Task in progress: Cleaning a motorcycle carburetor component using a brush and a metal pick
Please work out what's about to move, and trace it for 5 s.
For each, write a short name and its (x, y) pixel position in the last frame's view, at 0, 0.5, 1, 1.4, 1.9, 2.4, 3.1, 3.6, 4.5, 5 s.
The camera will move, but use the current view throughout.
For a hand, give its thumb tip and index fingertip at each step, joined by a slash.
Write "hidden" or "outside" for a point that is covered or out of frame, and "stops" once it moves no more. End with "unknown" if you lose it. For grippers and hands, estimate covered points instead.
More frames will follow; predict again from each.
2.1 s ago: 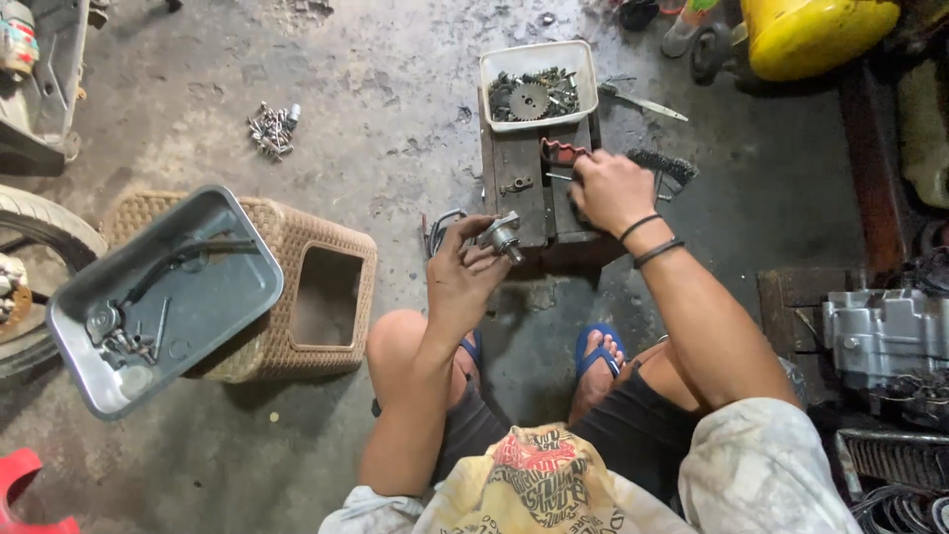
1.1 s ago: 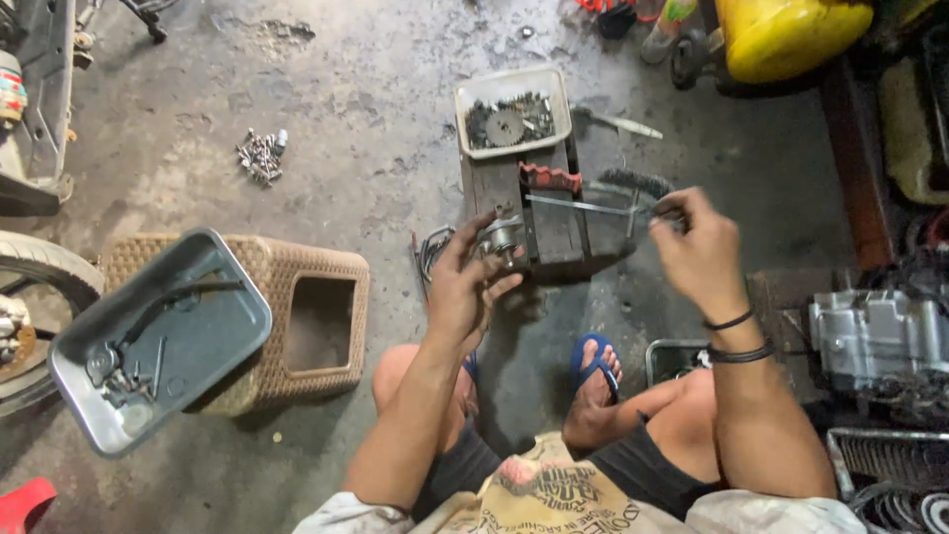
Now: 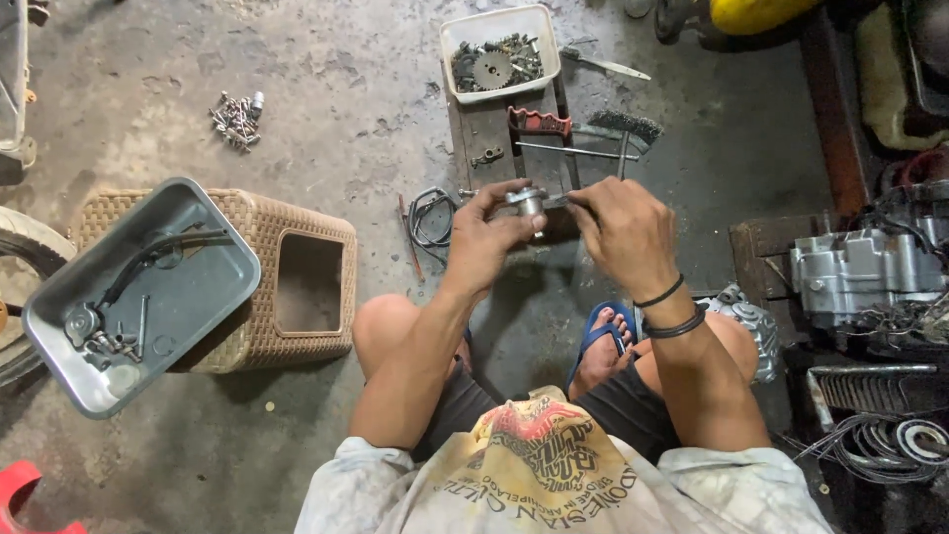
short metal pick: (571, 199) (581, 199) (572, 205) (586, 192) (578, 202) (586, 204) (603, 197) (579, 209) (594, 196) (579, 202)
left hand: (547, 221)/(527, 184) (534, 214)/(512, 175) (538, 215)/(516, 178) (529, 208)/(506, 174) (536, 215)/(514, 180) (525, 208)/(503, 173) (526, 204)/(511, 168) (544, 217)/(518, 182) (533, 205)/(508, 177) (548, 214)/(517, 183)
right hand: (578, 201)/(576, 199) (575, 193)/(576, 191) (553, 199)/(555, 195) (570, 188)/(579, 185) (556, 193)/(561, 193) (566, 194)/(567, 196) (584, 185)/(584, 181) (559, 198)/(560, 199) (575, 184)/(576, 188) (562, 192)/(564, 204)

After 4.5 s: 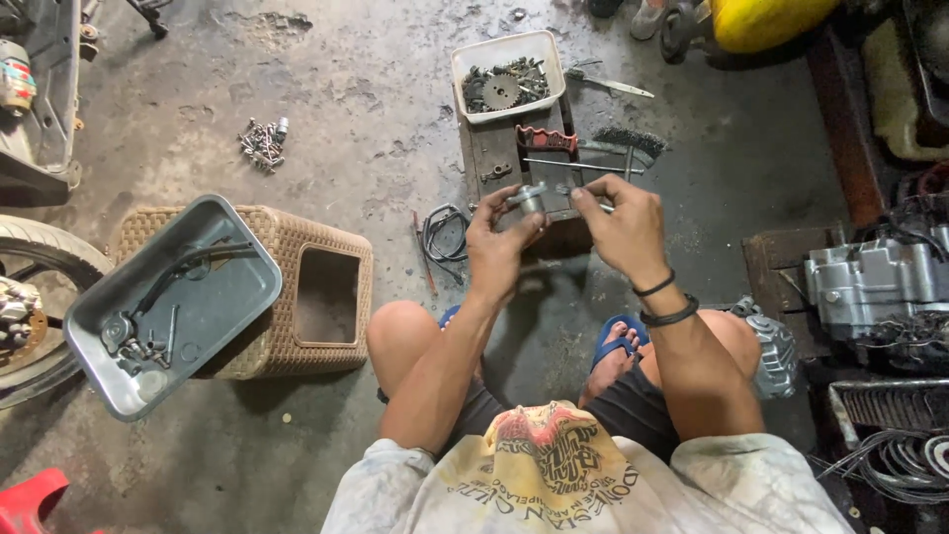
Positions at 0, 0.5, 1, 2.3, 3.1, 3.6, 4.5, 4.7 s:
short metal pick: (596, 203) (582, 209) (579, 208) (569, 209) (571, 206) (575, 210) (588, 194) (575, 208)
right hand: (578, 193)/(580, 197) (565, 201)/(568, 212) (563, 199)/(563, 212) (556, 201)/(554, 202) (558, 194)/(558, 201) (559, 198)/(556, 207) (572, 189)/(574, 194) (554, 198)/(553, 201)

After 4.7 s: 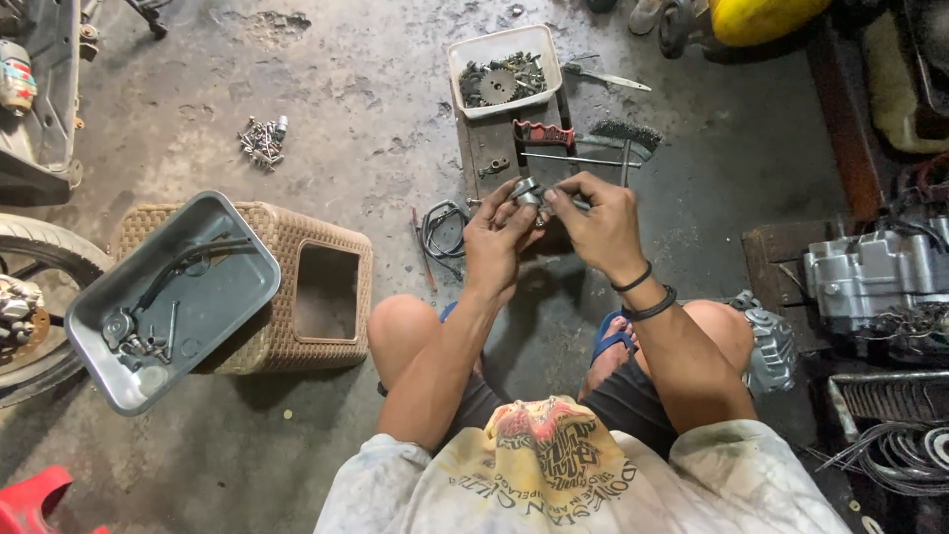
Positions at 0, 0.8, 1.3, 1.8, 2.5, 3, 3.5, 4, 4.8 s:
silver flanged metal component: (528, 196) (536, 197) (533, 200) (540, 210) (543, 211) (536, 205) (535, 209) (533, 214) (542, 212)
short metal pick: (574, 200) (583, 200) (595, 184) (583, 208) (578, 219) (572, 218) (575, 217) (569, 225) (583, 224)
left hand: (532, 207)/(513, 183) (530, 209)/(523, 183) (522, 210)/(530, 188) (528, 223)/(544, 185) (539, 225)/(533, 188) (532, 222)/(534, 190) (523, 220)/(538, 188) (521, 221)/(537, 191) (542, 230)/(529, 194)
right hand: (553, 191)/(552, 194) (568, 187)/(565, 195) (596, 183)/(587, 185) (563, 203)/(560, 201) (554, 213)/(561, 197) (552, 209)/(550, 194) (548, 215)/(551, 203) (542, 221)/(545, 207) (561, 212)/(562, 200)

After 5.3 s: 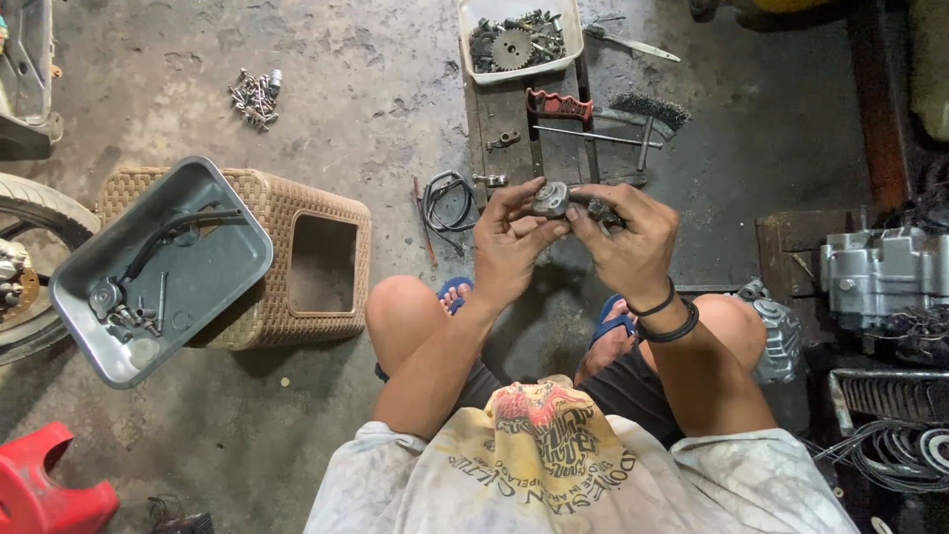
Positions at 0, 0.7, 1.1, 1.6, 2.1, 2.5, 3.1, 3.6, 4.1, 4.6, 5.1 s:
silver flanged metal component: (552, 200) (559, 202) (560, 201) (563, 201) (561, 202) (566, 209) (567, 214) (563, 224) (563, 221) (585, 205) (577, 215)
short metal pick: (599, 211) (608, 195) (607, 193) (610, 196) (607, 202) (613, 198) (626, 198) (609, 213) (609, 213) (628, 188) (617, 200)
left hand: (565, 225)/(539, 181) (564, 223)/(547, 184) (562, 218)/(552, 184) (565, 223)/(550, 185) (566, 222)/(549, 183) (558, 223)/(560, 187) (549, 228)/(572, 195) (549, 224)/(578, 195) (553, 222)/(576, 194) (581, 248)/(565, 202) (564, 229)/(565, 204)
right hand: (576, 200)/(577, 193) (588, 193)/(586, 192) (584, 195)/(582, 194) (587, 197)/(589, 193) (587, 198)/(587, 197) (587, 195)/(589, 197) (599, 197)/(603, 183) (579, 212)/(579, 200) (581, 209)/(580, 196) (611, 178)/(604, 179) (593, 194)/(588, 192)

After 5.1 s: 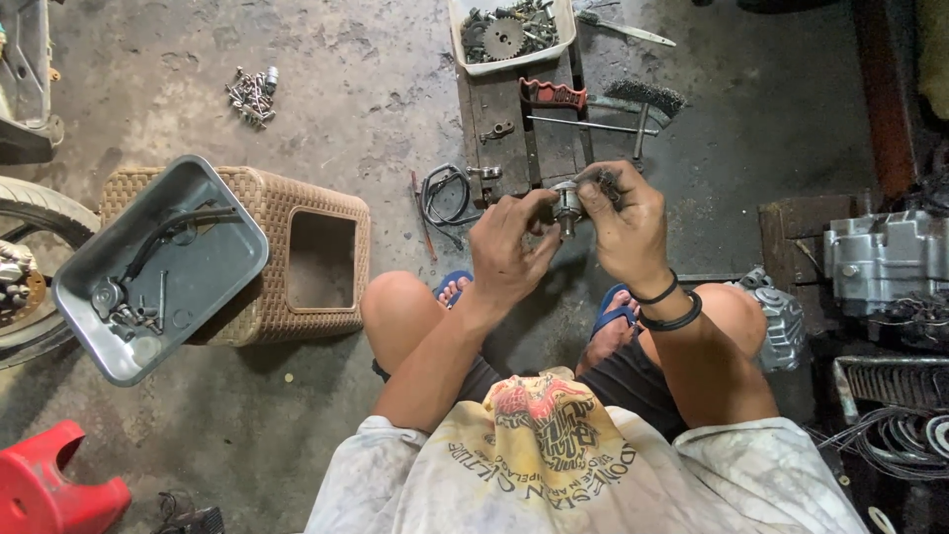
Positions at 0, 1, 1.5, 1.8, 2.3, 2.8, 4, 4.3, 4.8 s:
silver flanged metal component: (568, 203) (575, 214) (577, 220) (574, 228) (573, 230) (580, 223) (465, 177) (504, 185) (509, 194)
short metal pick: (608, 187) (623, 217) (631, 217) (620, 222) (621, 221) (616, 218) (619, 132) (556, 156) (559, 125)
left hand: (556, 218)/(555, 192) (564, 225)/(561, 202) (562, 231)/(558, 211) (565, 238)/(559, 220) (579, 243)/(557, 218) (573, 257)/(565, 220) (470, 188)/(451, 162) (506, 198)/(495, 176) (501, 208)/(497, 177)
right hand: (584, 181)/(580, 179) (595, 202)/(592, 191) (605, 201)/(598, 196) (604, 210)/(593, 206) (603, 217)/(597, 211) (622, 209)/(610, 206) (620, 129)/(616, 114) (562, 158)/(553, 141) (607, 131)/(604, 122)

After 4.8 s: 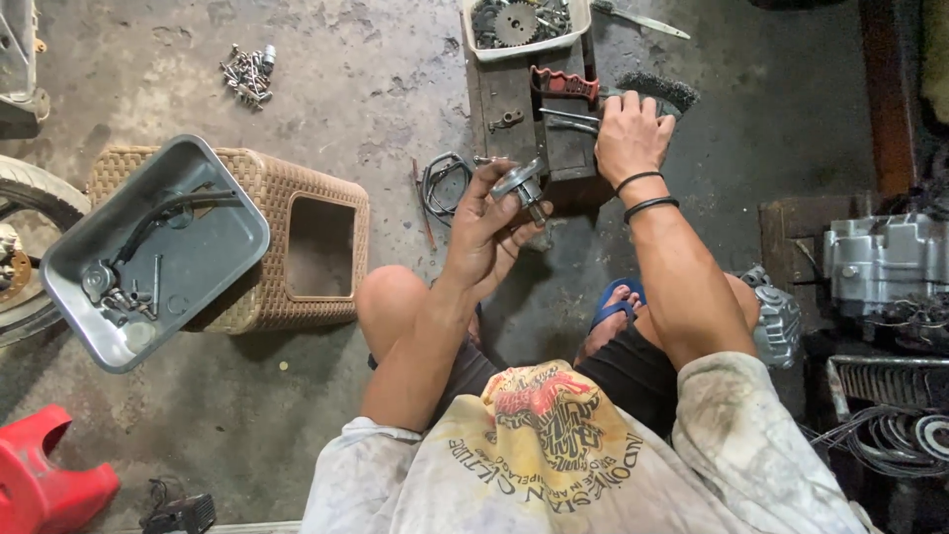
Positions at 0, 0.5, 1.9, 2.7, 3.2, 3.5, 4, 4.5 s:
long T-handle metal tool: (608, 120) (633, 105) (650, 235) (660, 221) (666, 227) (695, 192) (672, 196) (668, 198)
left hand: (514, 200)/(510, 168) (514, 198)/(512, 167) (510, 193)/(491, 163) (520, 195)/(497, 167) (522, 186)/(498, 159) (516, 189)/(498, 164) (528, 197)/(509, 170) (525, 200)/(510, 173)
right hand: (617, 124)/(614, 114) (614, 81)/(622, 80) (598, 225)/(580, 215) (578, 209)/(568, 209) (590, 196)/(575, 198) (663, 181)/(631, 189) (644, 183)/(612, 198) (656, 190)/(622, 200)

